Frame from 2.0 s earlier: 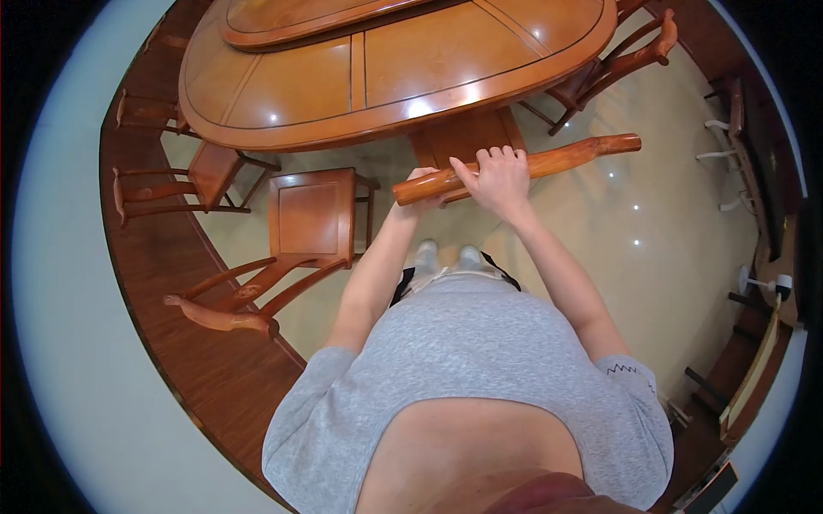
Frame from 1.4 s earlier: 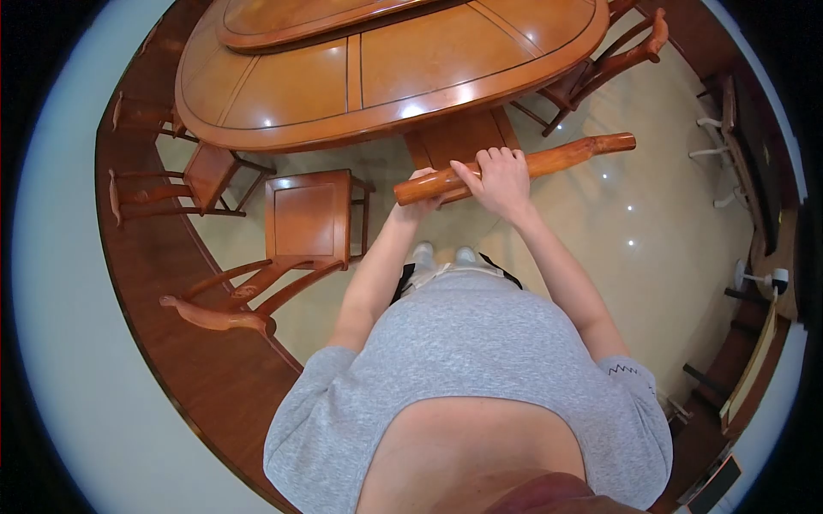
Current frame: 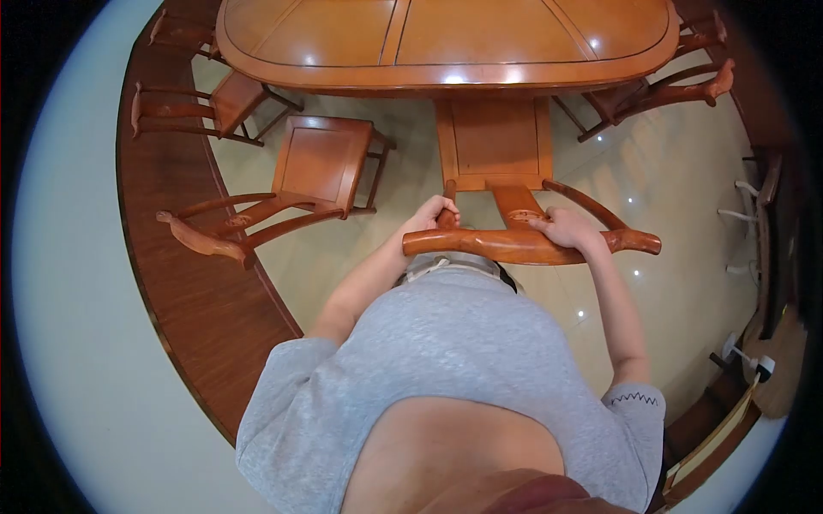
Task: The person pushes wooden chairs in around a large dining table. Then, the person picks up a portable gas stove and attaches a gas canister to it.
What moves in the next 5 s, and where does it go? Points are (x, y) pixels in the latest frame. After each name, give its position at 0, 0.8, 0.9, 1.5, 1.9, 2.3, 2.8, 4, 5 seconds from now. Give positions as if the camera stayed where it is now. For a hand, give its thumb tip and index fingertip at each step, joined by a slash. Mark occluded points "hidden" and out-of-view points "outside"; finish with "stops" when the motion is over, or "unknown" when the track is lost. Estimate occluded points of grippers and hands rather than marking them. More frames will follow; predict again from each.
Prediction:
wooden dining chair: (502, 177) (474, 227) (463, 240) (430, 269) (431, 272) (422, 263) (413, 249) (441, 213) (416, 233)
left hand: (456, 206)/(455, 211) (441, 271)/(438, 273) (427, 284)/(424, 284) (402, 310)/(400, 310) (405, 316)/(404, 317) (399, 306)/(397, 305) (396, 285)/(393, 288) (401, 251)/(399, 252) (390, 265)/(392, 261)
right hand: (534, 217)/(550, 220) (501, 269)/(508, 274) (491, 280)/(503, 284) (463, 299)/(485, 302) (466, 303)/(490, 305) (465, 295)/(488, 298) (461, 281)/(478, 284) (480, 261)/(492, 262) (454, 262)/(473, 259)

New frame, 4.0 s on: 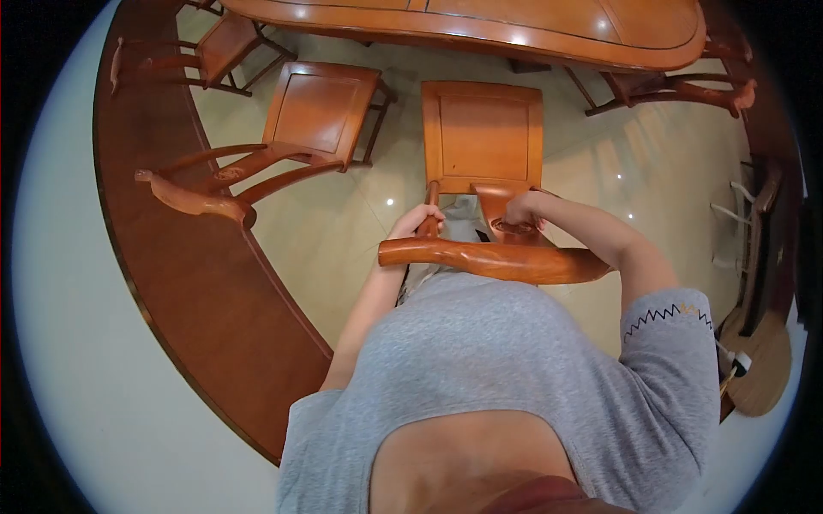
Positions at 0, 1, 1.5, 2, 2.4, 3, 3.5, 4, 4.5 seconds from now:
wooden dining chair: (486, 175) (465, 191) (466, 191) (489, 170) (472, 185) (485, 191) (497, 187) (529, 171) (541, 150)
left hand: (440, 214)/(438, 215) (430, 230)/(431, 225) (430, 238)/(434, 229) (448, 225)/(447, 214) (432, 236)/(433, 225) (437, 217)/(436, 226) (452, 215)/(459, 220) (514, 195)/(515, 200) (534, 168)/(530, 176)
right hand: (515, 228)/(526, 229) (492, 228)/(510, 226) (501, 212)/(514, 212) (497, 209)/(509, 207) (488, 221)/(499, 221) (496, 237)/(509, 237) (518, 223)/(533, 228) (548, 212)/(547, 225) (558, 187)/(567, 198)

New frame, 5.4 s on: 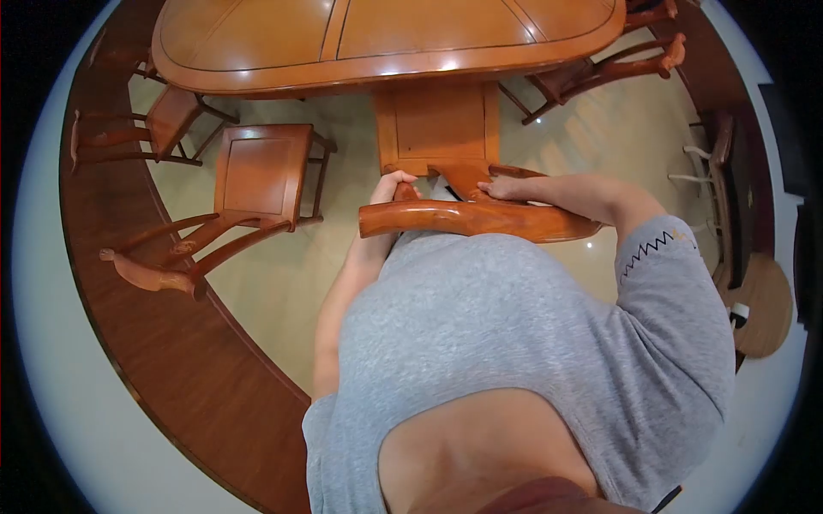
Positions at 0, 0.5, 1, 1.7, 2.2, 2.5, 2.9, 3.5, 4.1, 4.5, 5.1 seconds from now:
wooden dining chair: (444, 157) (453, 142) (456, 142) (452, 157) (451, 149) (449, 143) (438, 149) (416, 137) stops
left hand: (409, 176)/(410, 185) (438, 115)/(438, 122) (436, 116)/(435, 124) (401, 135)/(401, 144) (385, 145)/(387, 153) (385, 157)/(390, 164) (333, 219)/(345, 219) (287, 297)/(291, 294) (229, 335)/(234, 331) (232, 376)/(236, 372) (184, 345)/(188, 343)
right hand: (473, 186)/(491, 188) (494, 145)/(508, 154) (495, 143)/(510, 150) (475, 161)/(490, 172) (467, 169)/(477, 183) (454, 167)/(470, 167) (331, 178)/(345, 168) (201, 316)/(201, 290) (167, 320)/(176, 291) (164, 330)/(180, 306) (160, 328)/(173, 304)

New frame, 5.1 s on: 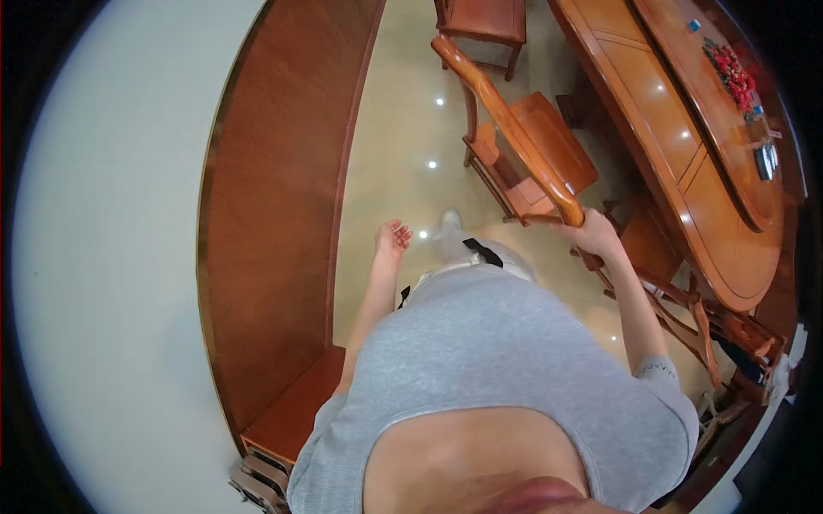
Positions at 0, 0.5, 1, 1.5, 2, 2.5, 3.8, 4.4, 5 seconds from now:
wooden dining chair: (525, 162) (522, 158) (517, 167) (511, 162) (518, 165) (530, 152) (560, 152) stops
left hand: (395, 220)/(400, 222) (427, 100)/(434, 102) (473, 74)/(481, 80) (486, 58)/(482, 62) (503, 51)/(500, 55) (510, 56)/(507, 59) (556, 56)/(555, 60) (566, 56)/(564, 59) (572, 47)/(571, 51)
right hand: (553, 229)/(572, 223) (553, 205)/(585, 202) (563, 170)/(582, 186) (564, 137)/(585, 154) (561, 170)/(573, 188) (590, 107)/(587, 112) (618, 152)/(625, 169) (629, 149)/(636, 165) (631, 153)/(635, 164)

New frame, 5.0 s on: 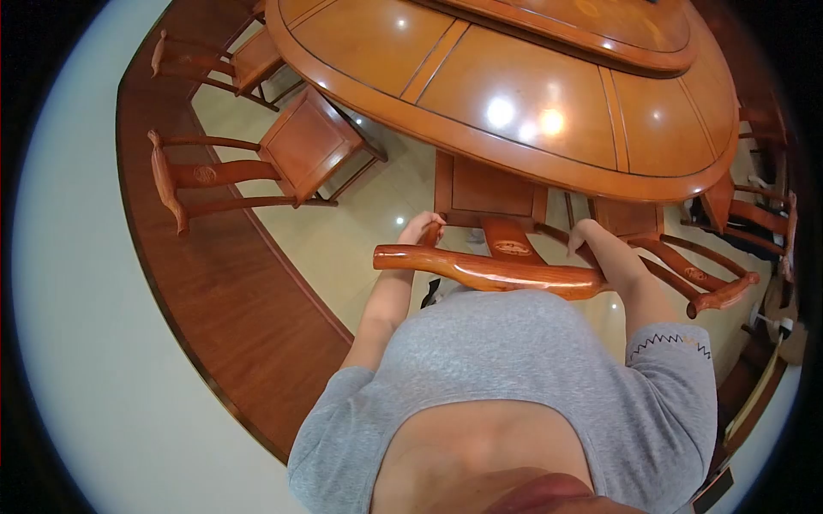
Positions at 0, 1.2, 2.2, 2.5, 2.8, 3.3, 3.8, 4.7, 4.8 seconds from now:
wooden dining chair: (494, 208) (481, 205) (485, 201) (475, 195) stops
left hand: (435, 213)/(439, 221) (229, 378)/(237, 355) (124, 423)/(98, 388) (96, 384)/(73, 375) (95, 373)/(94, 374) (85, 329)/(86, 328) (129, 166)/(136, 162) (185, 122)/(188, 130) (189, 122)/(189, 128)
right hand: (570, 261)/(579, 252) (406, 288)/(434, 280) (395, 273)/(414, 274) (390, 273)/(404, 273) (408, 253)/(433, 248) (442, 248)/(470, 249) (276, 146)/(287, 141) (212, 181)/(214, 181) (212, 181)/(213, 179)

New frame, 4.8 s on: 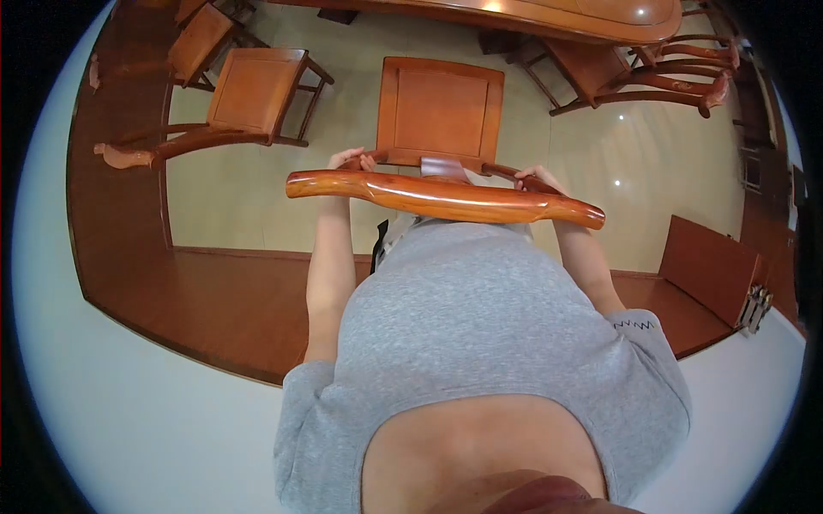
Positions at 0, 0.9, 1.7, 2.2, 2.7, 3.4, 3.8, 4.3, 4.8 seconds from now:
wooden dining chair: (440, 144) (449, 86) (449, 92) (530, 29) stops
wooden dining chair: (244, 113) (244, 113) (244, 113) (244, 113) (244, 113) (333, 109) (278, 136) (249, 120) (236, 101)
left hand: (360, 147)/(371, 155) (383, 32)/(388, 37) (376, 35)/(383, 40) (320, 239)/(330, 235) (292, 257)/(299, 252) (437, 251)/(441, 250) (307, 287)/(311, 282) (179, 192)/(195, 186) (192, 143)/(204, 138)
right hand: (529, 177)/(520, 178) (553, 56)/(542, 55) (533, 60)/(530, 66) (499, 123)/(496, 139) (350, 142)/(358, 144) (368, 109)/(373, 135) (323, 121)/(323, 135) (305, 113)/(302, 126) (296, 95)/(295, 100)

